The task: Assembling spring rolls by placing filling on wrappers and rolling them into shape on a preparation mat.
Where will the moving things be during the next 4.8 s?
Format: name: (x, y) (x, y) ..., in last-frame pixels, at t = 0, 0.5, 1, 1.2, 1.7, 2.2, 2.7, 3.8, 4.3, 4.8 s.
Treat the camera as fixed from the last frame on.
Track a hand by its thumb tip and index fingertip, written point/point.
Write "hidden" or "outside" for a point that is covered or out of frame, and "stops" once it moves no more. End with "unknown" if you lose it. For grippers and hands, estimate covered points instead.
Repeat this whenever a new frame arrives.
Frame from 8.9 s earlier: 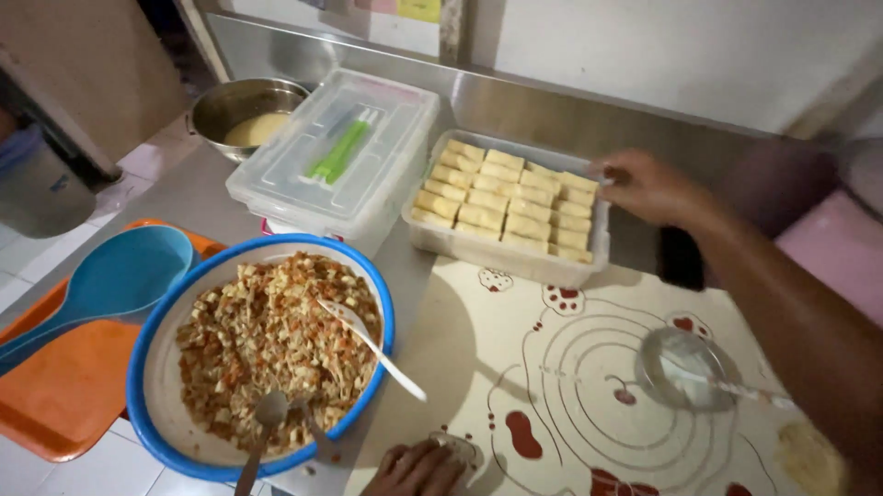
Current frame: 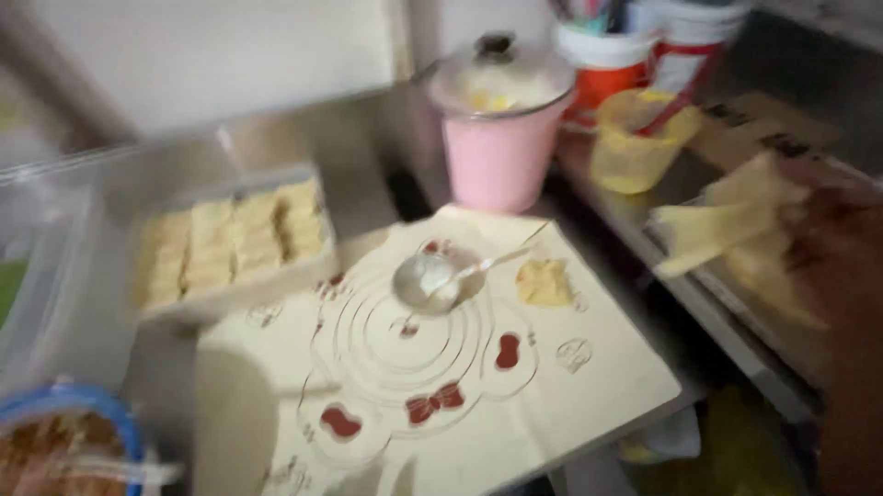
thin round yellow wrapper: (731, 227) outside (365, 475) (367, 469) (364, 462) (365, 458) (346, 481) outside outside (348, 474)
right hand: (781, 212)/(787, 167) (379, 448)/(350, 415) (427, 438)/(407, 405) (433, 438)/(411, 408) (411, 414)/(394, 390) (412, 394)/(402, 369) (377, 403)/(365, 404) outside/(333, 493) (447, 449)/(420, 421) (405, 436)/(380, 413)

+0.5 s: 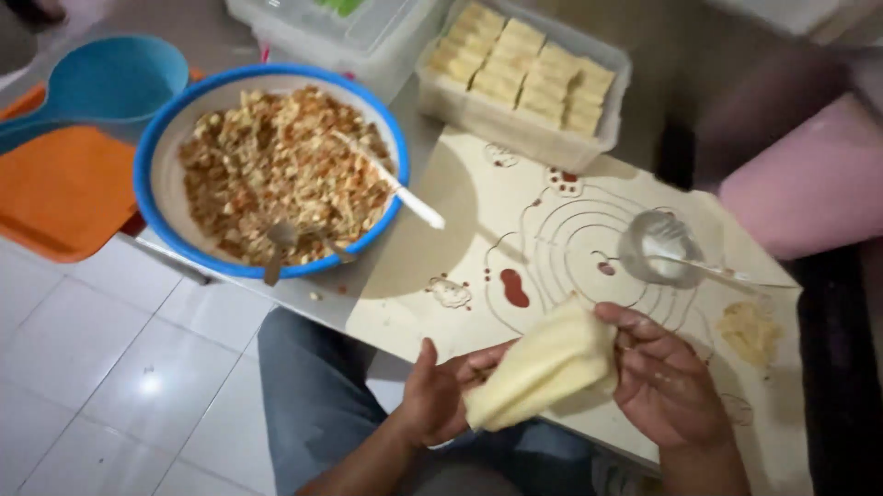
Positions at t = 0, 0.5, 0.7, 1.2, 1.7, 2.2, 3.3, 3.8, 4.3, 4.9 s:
thin round yellow wrapper: (545, 365) (553, 356) (559, 354) (548, 345) (555, 344) (585, 357) (594, 426) (555, 388) (569, 350) (542, 333)
left hand: (425, 341)/(521, 350) (506, 367)/(517, 320) (516, 367)/(525, 319) (538, 317)/(536, 272) (559, 322)/(543, 270) (670, 416)/(678, 313) (472, 342)/(562, 371) (506, 363)/(553, 345) (531, 353)/(567, 323) (538, 311)/(540, 297)
right hand: (623, 357)/(601, 310) (604, 372)/(597, 333) (608, 376)/(601, 339) (582, 340)/(577, 310) (600, 328)/(603, 302) (575, 310)/(559, 301) (674, 438)/(600, 363) (610, 393)/(590, 352) (601, 357)/(588, 322) (570, 319)/(561, 293)

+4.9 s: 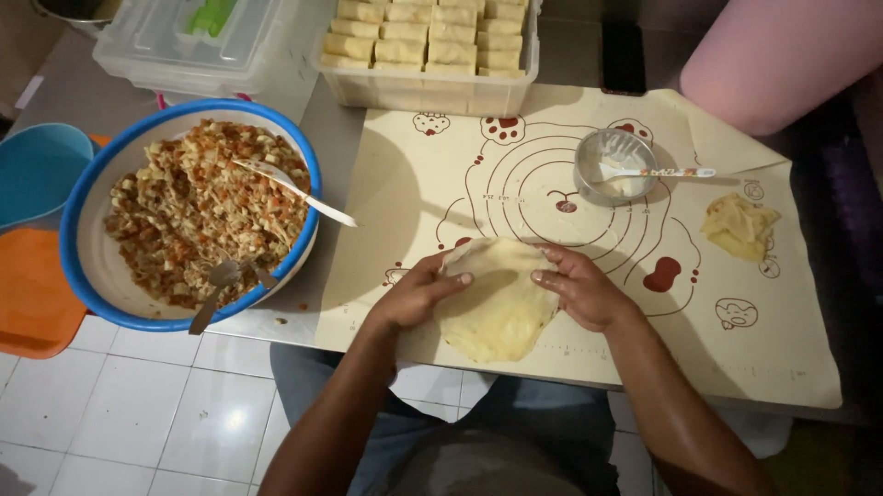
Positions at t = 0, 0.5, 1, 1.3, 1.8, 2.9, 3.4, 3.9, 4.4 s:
thin round yellow wrapper: (495, 299) (493, 298) (492, 299) (492, 299) (492, 299) (490, 297) (489, 297) (494, 299) (461, 299)
left hand: (478, 280)/(487, 262) (455, 241)/(464, 231) (463, 225)/(457, 213) (434, 245)/(428, 223) (462, 392)/(454, 328) (473, 348)/(447, 290) (471, 352)/(443, 296) (481, 314)/(447, 262) (407, 349)/(398, 323)
right hand: (530, 274)/(517, 250) (528, 257)/(518, 242) (545, 232)/(541, 212) (577, 262)/(572, 234) (533, 393)/(529, 339) (516, 356)/(534, 291) (513, 349)/(536, 290) (509, 316)/(533, 265) (434, 294)/(423, 251)

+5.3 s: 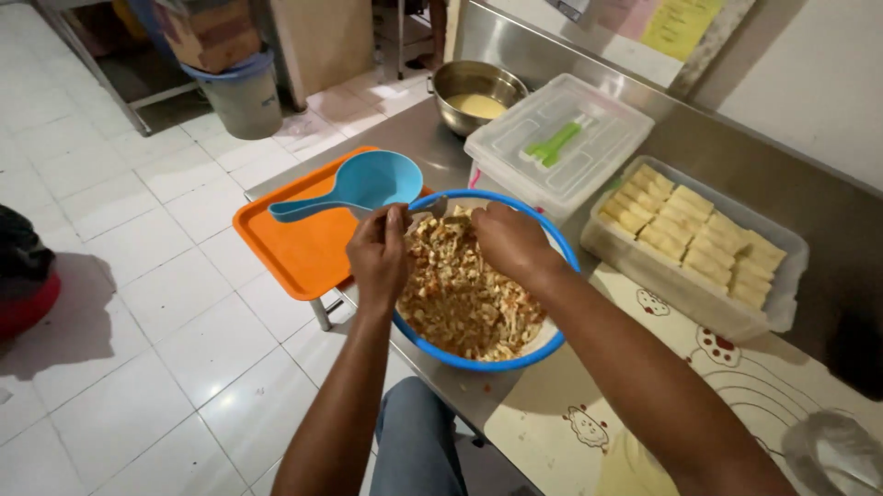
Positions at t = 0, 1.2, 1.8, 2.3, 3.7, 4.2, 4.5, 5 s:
metal spoon: (425, 211) (441, 229) (438, 235) (437, 227) (427, 224) stops
metal fork: (466, 218) hidden hidden (500, 328) (553, 271) (472, 261) (435, 256) (454, 267)
left hand: (391, 210)/(403, 207) (428, 226)/(432, 219) (432, 228)/(434, 221) (423, 223)/(426, 216) (409, 221)/(416, 213) stops
right hand: (487, 229)/(484, 233) (512, 306)/(513, 306) (528, 299)/(526, 299) (518, 327)/(528, 336) (556, 280)/(548, 264) (526, 301)/(503, 287) (456, 271)/(446, 263) (505, 276)/(508, 281)

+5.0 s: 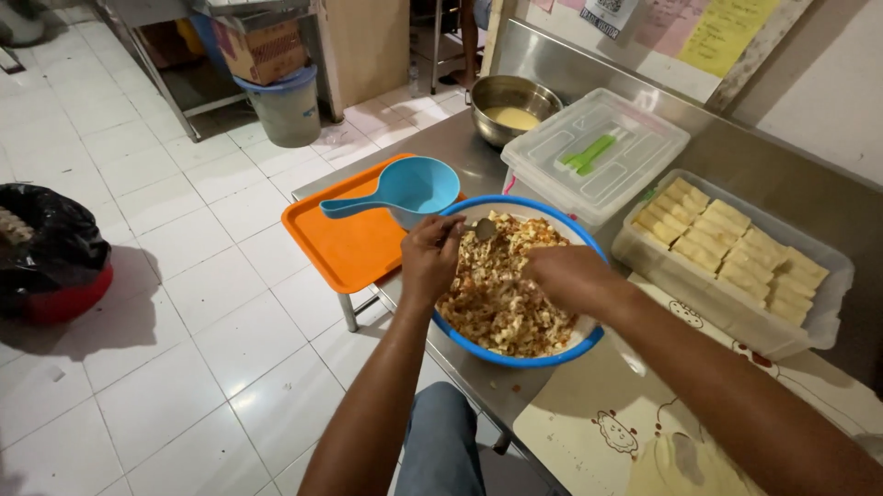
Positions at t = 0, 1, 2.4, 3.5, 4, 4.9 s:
metal fork: (492, 268) (532, 291) (543, 341) (544, 279) (558, 302) (538, 326)
right hand: (541, 279)/(544, 284) (559, 311)/(535, 292) (575, 342)/(554, 338) (562, 293)/(557, 284) (582, 309)/(582, 314) (551, 331)/(560, 332)

